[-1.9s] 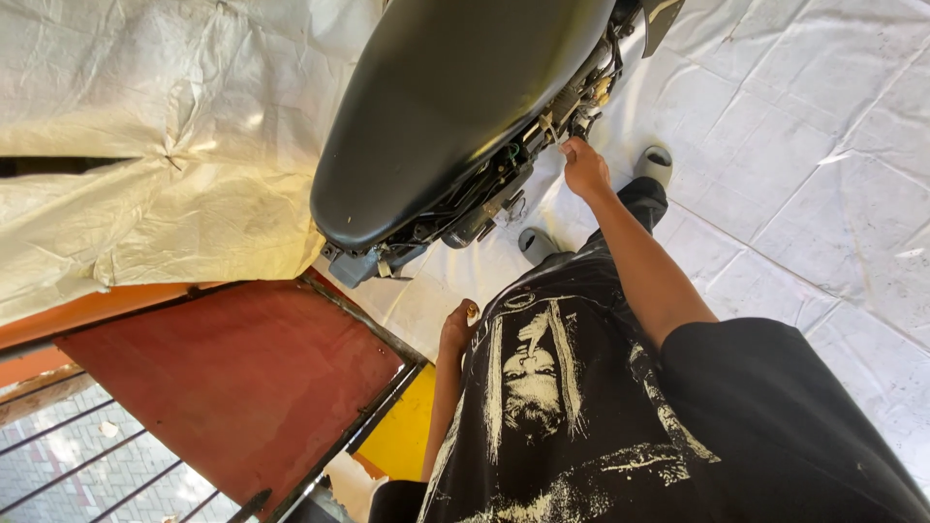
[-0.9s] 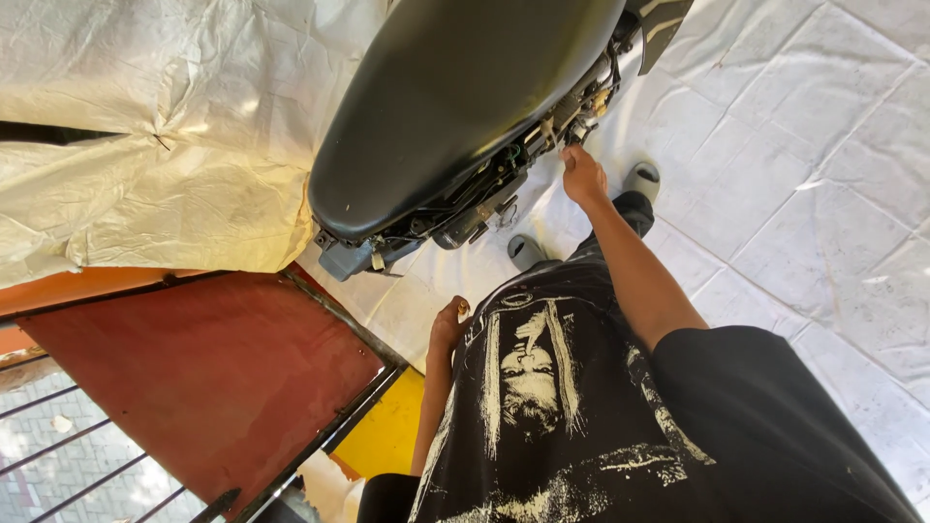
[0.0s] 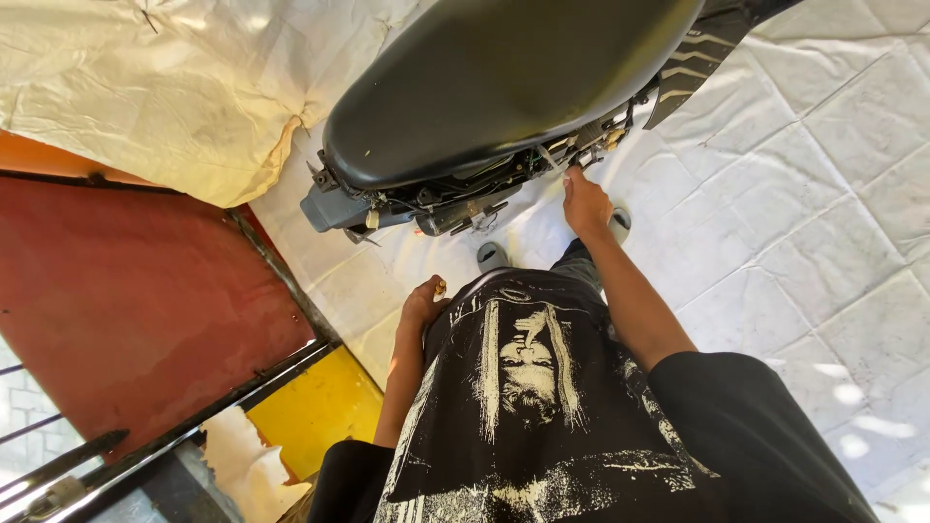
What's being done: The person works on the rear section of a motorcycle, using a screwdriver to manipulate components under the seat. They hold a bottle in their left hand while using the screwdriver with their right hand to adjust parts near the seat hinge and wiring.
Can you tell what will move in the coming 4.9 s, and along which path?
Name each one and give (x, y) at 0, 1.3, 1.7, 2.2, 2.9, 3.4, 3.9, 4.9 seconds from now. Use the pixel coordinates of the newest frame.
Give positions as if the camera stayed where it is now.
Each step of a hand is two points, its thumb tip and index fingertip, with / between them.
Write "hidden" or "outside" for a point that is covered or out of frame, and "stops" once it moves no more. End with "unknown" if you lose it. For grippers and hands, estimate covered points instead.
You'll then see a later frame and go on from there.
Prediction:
clear spray bottle with gold cap: (439, 291) (462, 282) (470, 288) (471, 277) hidden hidden (498, 244) (476, 324)
thin clear-handled screwdriver-like tool: (552, 161) (577, 159) (580, 156) (586, 162) (598, 178) (595, 188) (557, 168) (562, 161)
left hand: (450, 302)/(443, 288) (474, 292)/(466, 276) (483, 296)/(472, 284) (484, 286)/(470, 267) (539, 215)/(541, 189) (518, 224)/(508, 202) (513, 252)/(480, 226) (489, 306)/(481, 316)
right hand: (568, 180)/(565, 178) (584, 181)/(578, 187) (588, 177)/(585, 183) (598, 180)/(595, 182) (615, 194)/(614, 196) (598, 194)/(597, 196) (578, 185)/(576, 178) (578, 175)/(588, 178)

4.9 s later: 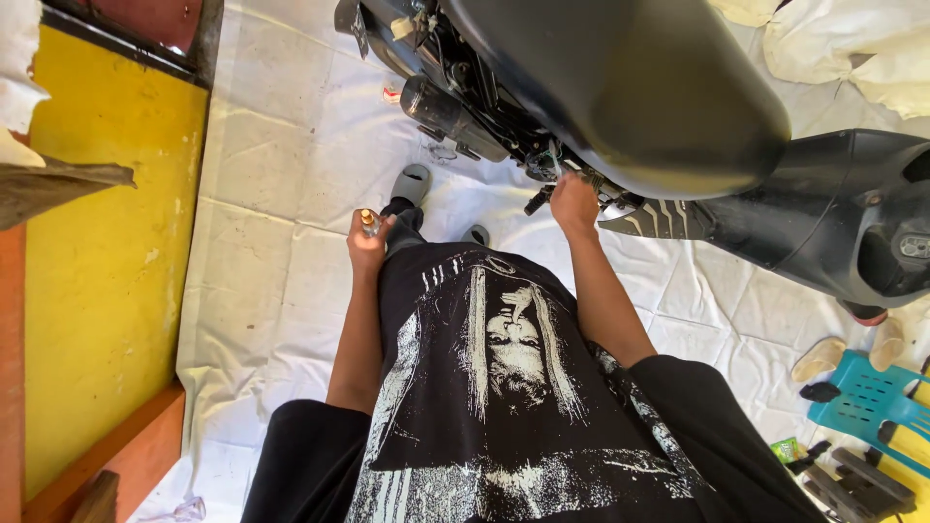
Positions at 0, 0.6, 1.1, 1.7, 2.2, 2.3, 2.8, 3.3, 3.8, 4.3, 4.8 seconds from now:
clear spray bottle with gold cap: (369, 222) (392, 203) (397, 205) (391, 209) (389, 211) (389, 215) (391, 222) stops
thin clear-handled screwdriver-like tool: (559, 160) (573, 153) (568, 163) (575, 152) (578, 156) (574, 157) (579, 168) (584, 175) (581, 176) (581, 178) (575, 182)
left hand: (396, 217)/(379, 220) (419, 203)/(400, 199) (419, 212)/(401, 202) (412, 217)/(396, 206) (407, 220)/(392, 211) (407, 223)/(392, 213) (407, 231)/(393, 222) (404, 236)/(391, 225) stops
right hand: (562, 181)/(561, 191) (577, 177)/(577, 180) (570, 186)/(570, 193) (582, 172)/(580, 174) (585, 168)/(583, 171) (581, 173)/(584, 178) (587, 181)/(589, 186) (590, 182)/(590, 187) (592, 189)/(592, 193) (588, 188)/(587, 191) (585, 199)/(585, 200)

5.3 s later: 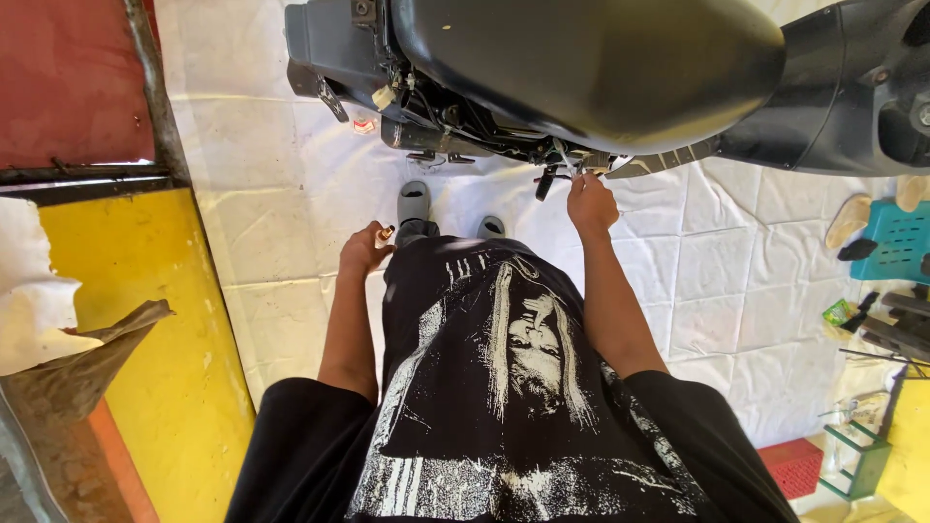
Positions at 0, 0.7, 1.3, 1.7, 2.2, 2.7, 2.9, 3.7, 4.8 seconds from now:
clear spray bottle with gold cap: (385, 237) (372, 241) (365, 238) (361, 243) (360, 237) (354, 235) (352, 238) (343, 238) (336, 228)
thin clear-handled screwdriver-like tool: (568, 161) (579, 165) (567, 166) (565, 156) (561, 151) (561, 158) (561, 153) (563, 142) (552, 139)
left hand: (393, 251)/(381, 239) (383, 255)/(370, 242) (377, 252)/(364, 240) (374, 257)/(361, 244) (372, 251)/(360, 238) (366, 248)/(353, 237) (365, 250)/(353, 236) (356, 251)/(344, 238) (346, 240)/(338, 227)
right hand: (578, 177)/(581, 178) (586, 181)/(589, 185) (574, 189)/(577, 192) (572, 176)/(571, 178) (565, 173)/(562, 177) (566, 182)/(562, 184) (566, 176)/(562, 179) (566, 168)/(559, 173) (557, 165)/(558, 164)

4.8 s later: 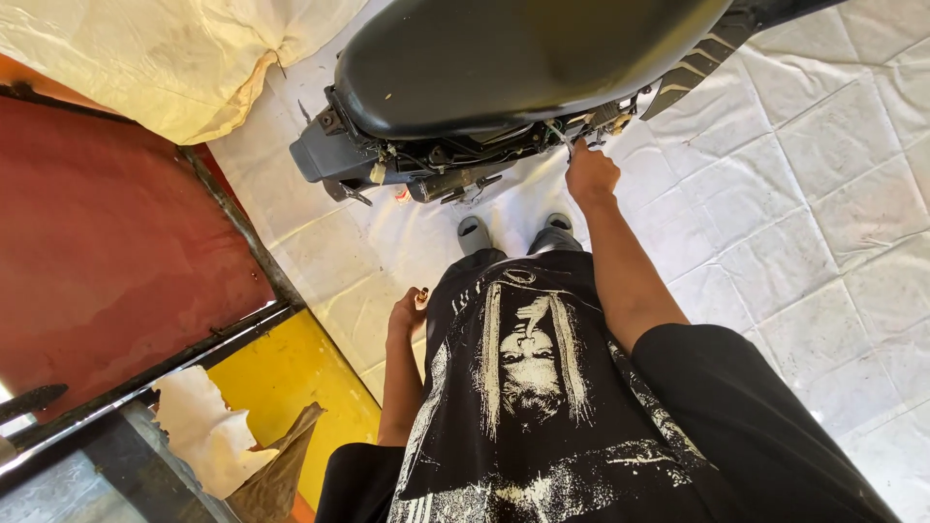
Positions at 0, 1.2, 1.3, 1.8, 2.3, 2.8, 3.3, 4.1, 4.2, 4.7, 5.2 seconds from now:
clear spray bottle with gold cap: (421, 299) (418, 298) (417, 300) (412, 300) (407, 296) (407, 301) (425, 250) (457, 201) stops
thin clear-handled screwdriver-like tool: (561, 137) (553, 141) (551, 144) (544, 149) (549, 143) (543, 143) (567, 227) (600, 250) (605, 243) (598, 259) (597, 254)
left hand: (432, 305)/(423, 297) (431, 308)/(422, 298) (430, 307)/(421, 298) (426, 307)/(417, 297) (421, 305)/(411, 295) (419, 310)/(411, 300) (445, 265)/(427, 237) (464, 197)/(459, 168) stops
right hand: (576, 157)/(579, 154) (555, 165)/(545, 167) (552, 168)/(544, 169) (548, 169)/(538, 173) (545, 162)/(541, 164) (536, 162)/(530, 164) (587, 266)/(585, 260) (611, 270)/(609, 274) (615, 265)/(612, 268) (614, 279)/(609, 282) (611, 274)/(606, 277)

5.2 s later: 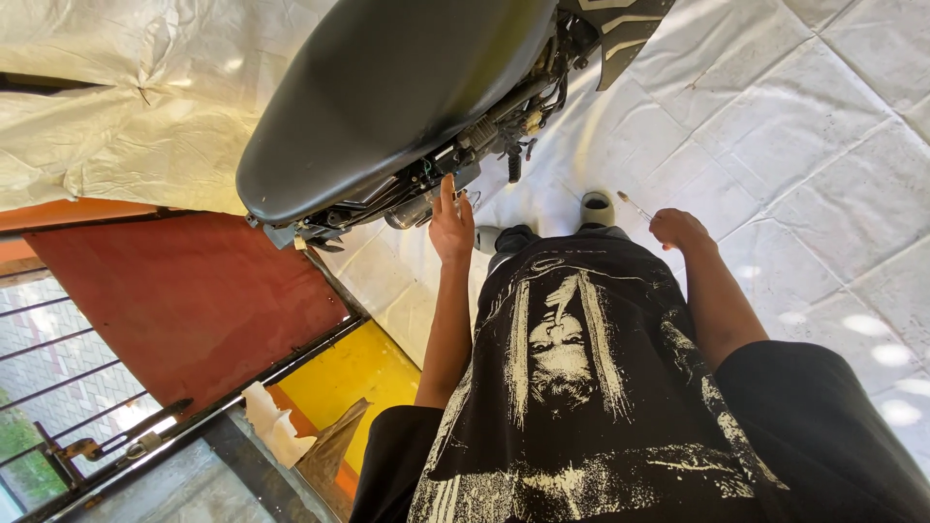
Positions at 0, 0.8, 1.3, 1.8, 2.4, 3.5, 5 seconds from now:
clear spray bottle with gold cap: (456, 202) (446, 186) (429, 127) (424, 130) (432, 121) (410, 112) (409, 114)
thin clear-handled screwdriver-like tool: (636, 206) (630, 224) (573, 182) (564, 168) (560, 164) (551, 158) hidden
left hand: (463, 197)/(448, 174) (463, 186)/(432, 158) (448, 118)/(419, 100) (455, 127)/(448, 133) (470, 114)/(434, 111) (450, 110)/(418, 102) (451, 108)/(418, 103)
right hand: (656, 224)/(654, 227) (646, 240)/(645, 245) (585, 198)/(575, 199) (575, 185)/(567, 181) (573, 197)/(565, 177) (559, 185)/(554, 169) (560, 182)/(554, 174)

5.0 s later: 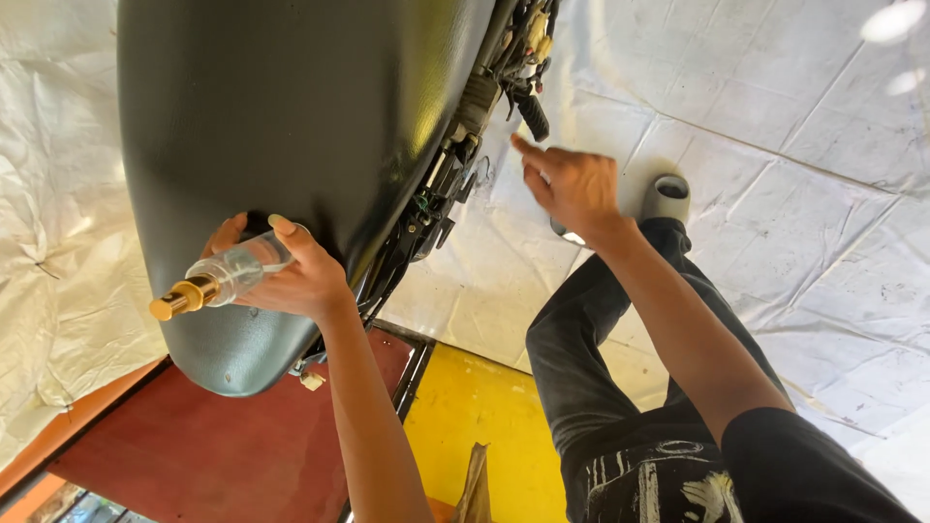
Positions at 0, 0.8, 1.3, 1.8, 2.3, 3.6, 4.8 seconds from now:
left hand: (281, 218)/(243, 221) (279, 225)/(241, 228) (278, 223)/(240, 228) (277, 226)/(240, 228) (279, 227)/(244, 231) (259, 229)/(231, 230) (255, 231)/(225, 233)
right hand: (529, 158)/(514, 150) (524, 141)/(504, 125) (539, 147)/(522, 134) (537, 129)/(518, 124) (535, 124)/(516, 117) (534, 112)/(517, 109) (531, 112)/(510, 98)

